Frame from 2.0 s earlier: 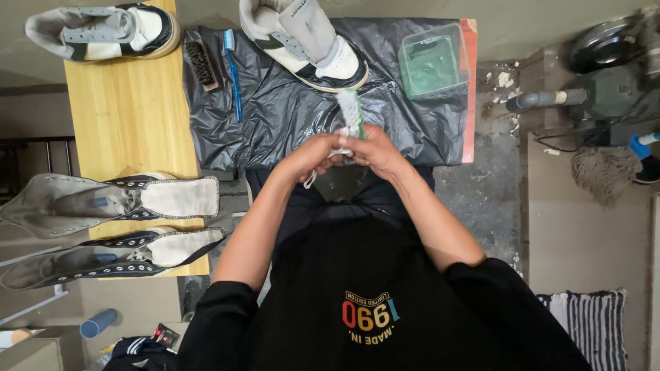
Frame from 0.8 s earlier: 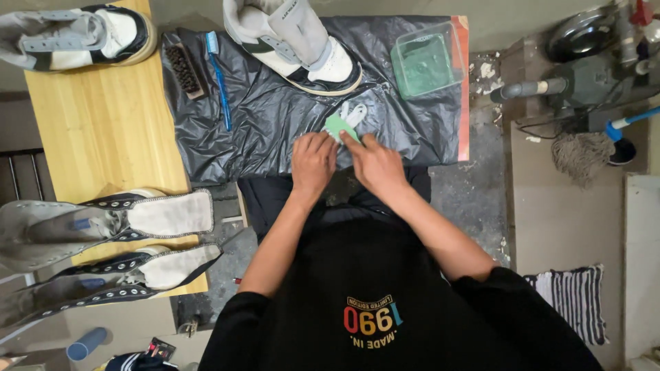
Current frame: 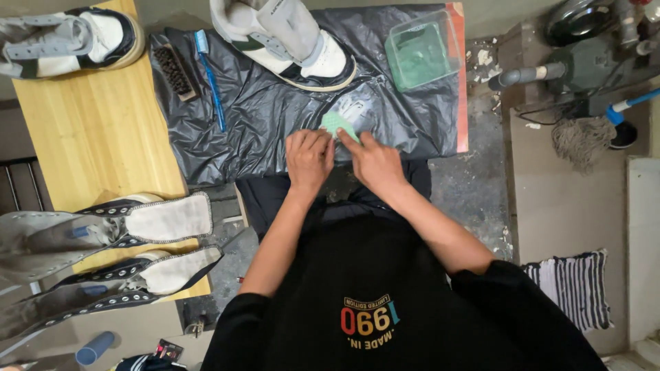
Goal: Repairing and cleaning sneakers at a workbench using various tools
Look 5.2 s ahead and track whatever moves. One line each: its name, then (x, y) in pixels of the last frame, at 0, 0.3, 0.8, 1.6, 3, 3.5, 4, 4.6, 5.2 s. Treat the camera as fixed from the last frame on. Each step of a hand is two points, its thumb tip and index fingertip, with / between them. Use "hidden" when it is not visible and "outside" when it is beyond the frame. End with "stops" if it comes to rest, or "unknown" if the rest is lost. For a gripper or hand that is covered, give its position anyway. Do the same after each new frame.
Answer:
green scrub brush with white bristles: (339, 127) (376, 98) (361, 109) (433, 135) (424, 53) (362, 114) (378, 94) (338, 125) (332, 139)
bunch of white shoelaces: (348, 113) (344, 116) (341, 121) hidden (348, 113) (336, 117) (336, 123) stops
left hand: (333, 138)/(331, 136) (334, 137)/(333, 135) (335, 137)/(334, 134) (364, 111)/(371, 99) (334, 142)/(335, 132) (332, 148)/(326, 136) (320, 153)/(322, 148) stops
right hand: (355, 151)/(338, 133) (388, 127)/(376, 108) (376, 133)/(359, 115) (441, 161)/(439, 140) (438, 71)/(434, 70) (374, 141)/(369, 127) (388, 120)/(378, 103) (352, 147)/(337, 133) (350, 161)/(333, 149)

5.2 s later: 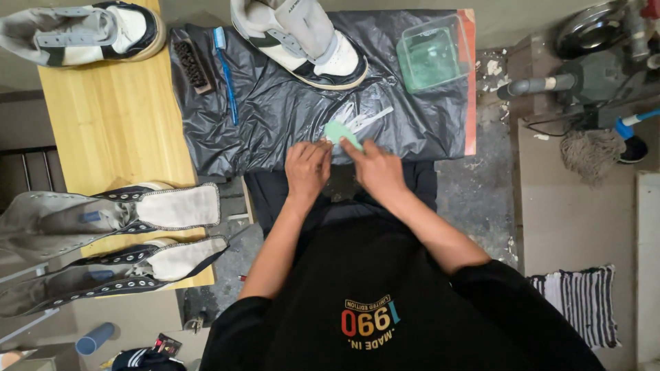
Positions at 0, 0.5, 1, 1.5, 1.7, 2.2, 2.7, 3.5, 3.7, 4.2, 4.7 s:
green scrub brush with white bristles: (341, 134) (355, 125) (386, 95) (360, 117) (389, 92) (368, 111) (362, 130) (398, 115) (387, 114) (396, 98) (359, 119)
right hand: (359, 156)/(343, 144) (367, 153)/(353, 137) (395, 122)/(384, 105) (378, 139)/(360, 126) (399, 120)/(388, 100) (383, 135)/(367, 118) (377, 155)/(362, 143) (408, 142)/(396, 126) (393, 145)/(383, 129) (404, 125)/(393, 104) (373, 142)/(358, 129)

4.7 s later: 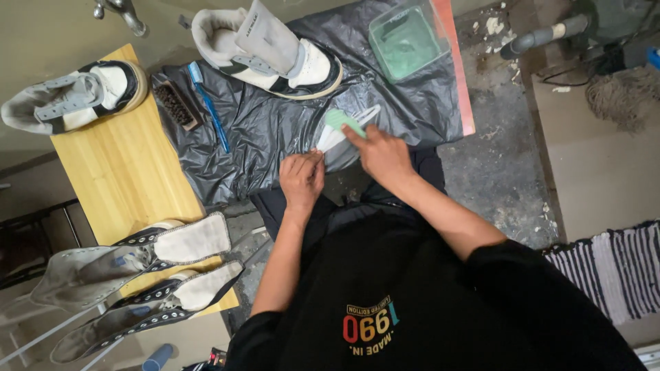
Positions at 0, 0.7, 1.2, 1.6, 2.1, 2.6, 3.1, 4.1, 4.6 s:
green scrub brush with white bristles: (343, 123) (357, 124) (339, 144) (399, 107) (351, 127) (324, 149) (374, 113) (327, 145) (383, 109)
bunch of white shoelaces: (336, 133) (337, 132) (349, 126) (344, 128) (336, 135) (342, 129) (336, 137) (348, 131) (341, 138)
right hand: (362, 143)/(345, 133) (375, 146)/(357, 133) (356, 164)/(339, 153) (408, 135)/(398, 119) (369, 149)/(352, 136) (341, 168)/(325, 159) (388, 143)/(374, 123) (346, 164)/(328, 152) (393, 144)/(381, 126)

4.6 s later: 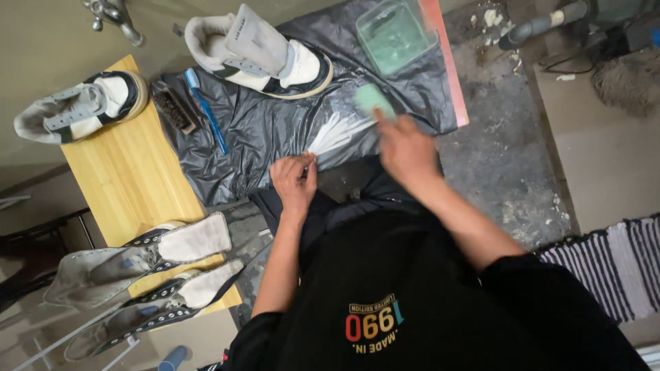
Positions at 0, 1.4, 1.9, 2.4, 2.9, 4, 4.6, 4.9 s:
green scrub brush with white bristles: (374, 102) (398, 108) (438, 129) (345, 146) (337, 156) (290, 141) (348, 47) (336, 35)
bunch of white shoelaces: (335, 133) (334, 136) (346, 128) hidden hidden (278, 148) (332, 78) (330, 64)
white and black sneaker with grey tongue: (259, 57) (259, 57) (259, 57) (259, 57) (259, 57) (259, 57) (270, 56) (277, 53)
left hand: (313, 158)/(313, 159) (312, 161)/(314, 160) (344, 149)/(325, 127) (342, 155)/(340, 152) (331, 168)/(322, 166) (292, 140)/(289, 116) (211, 43)/(189, 37) (205, 35)/(185, 46)
right hand: (386, 136)/(374, 118) (413, 136)/(399, 116) (436, 144)/(448, 136) (354, 158)/(343, 134) (354, 165)/(338, 145) (293, 157)/(290, 151) (336, 76)/(339, 82) (330, 61)/(326, 57)

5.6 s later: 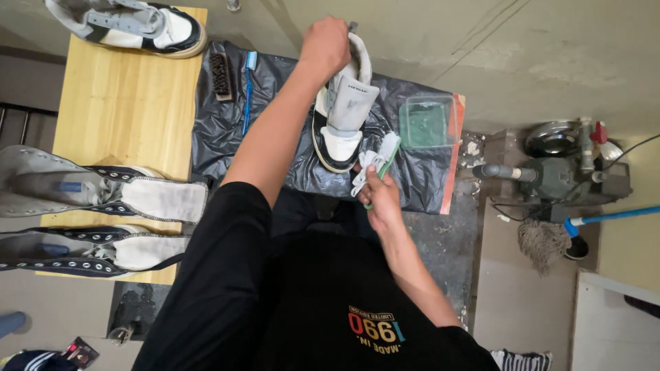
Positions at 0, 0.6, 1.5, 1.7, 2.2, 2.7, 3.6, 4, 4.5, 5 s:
green scrub brush with white bristles: (387, 156) (418, 137) (380, 47) (389, 45) (345, 131) (346, 125) (327, 162) (343, 124) (388, 136) (436, 112)
bunch of white shoelaces: (366, 168) (392, 154) (347, 68) stops
left hand: (339, 43)/(339, 37) (373, 93)/(356, 82) (351, 181)/(341, 169) (335, 152)/(330, 144) (328, 161)/(330, 151) (326, 169)/(328, 150) (315, 160)/(326, 147) (323, 158)/(329, 144) (322, 157)/(323, 141) (337, 163)/(334, 132)
right hand: (370, 166)/(364, 166) (398, 151)/(402, 165) (364, 64)/(371, 70) (374, 52)/(372, 56) (354, 155)/(346, 136) (357, 148)/(348, 132) (343, 185)/(331, 169) (355, 147)/(345, 131) (394, 164)/(391, 158) (443, 125)/(441, 127)

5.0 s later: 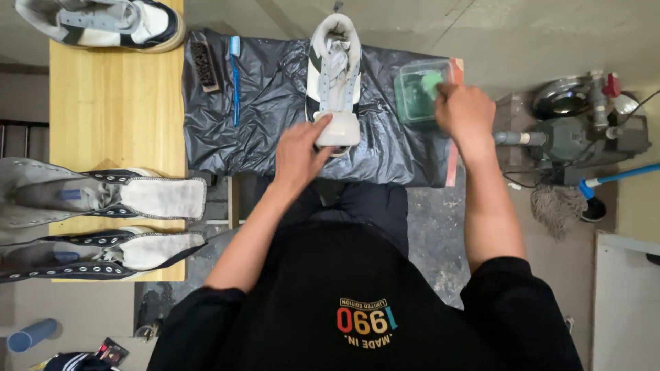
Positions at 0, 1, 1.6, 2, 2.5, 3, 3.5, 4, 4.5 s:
green scrub brush with white bristles: (433, 83) (400, 101) (327, 121) (318, 127) (315, 130) (320, 127) (318, 128) (317, 127) (323, 119)
left hand: (334, 148)/(329, 116) (343, 98)/(333, 94) (294, 123)/(303, 120) (297, 119)/(308, 121) (300, 121)/(307, 118) (300, 122)/(307, 125) (297, 128)/(304, 132) (300, 127)/(305, 130) (296, 131)/(304, 131)
right hand: (441, 96)/(440, 99) (402, 125)/(407, 101) (337, 150)/(324, 130) (328, 155)/(314, 135) (324, 156)/(310, 138) (330, 154)/(316, 137) (328, 154)/(315, 137) (330, 155)/(316, 135) (336, 150)/(322, 132)

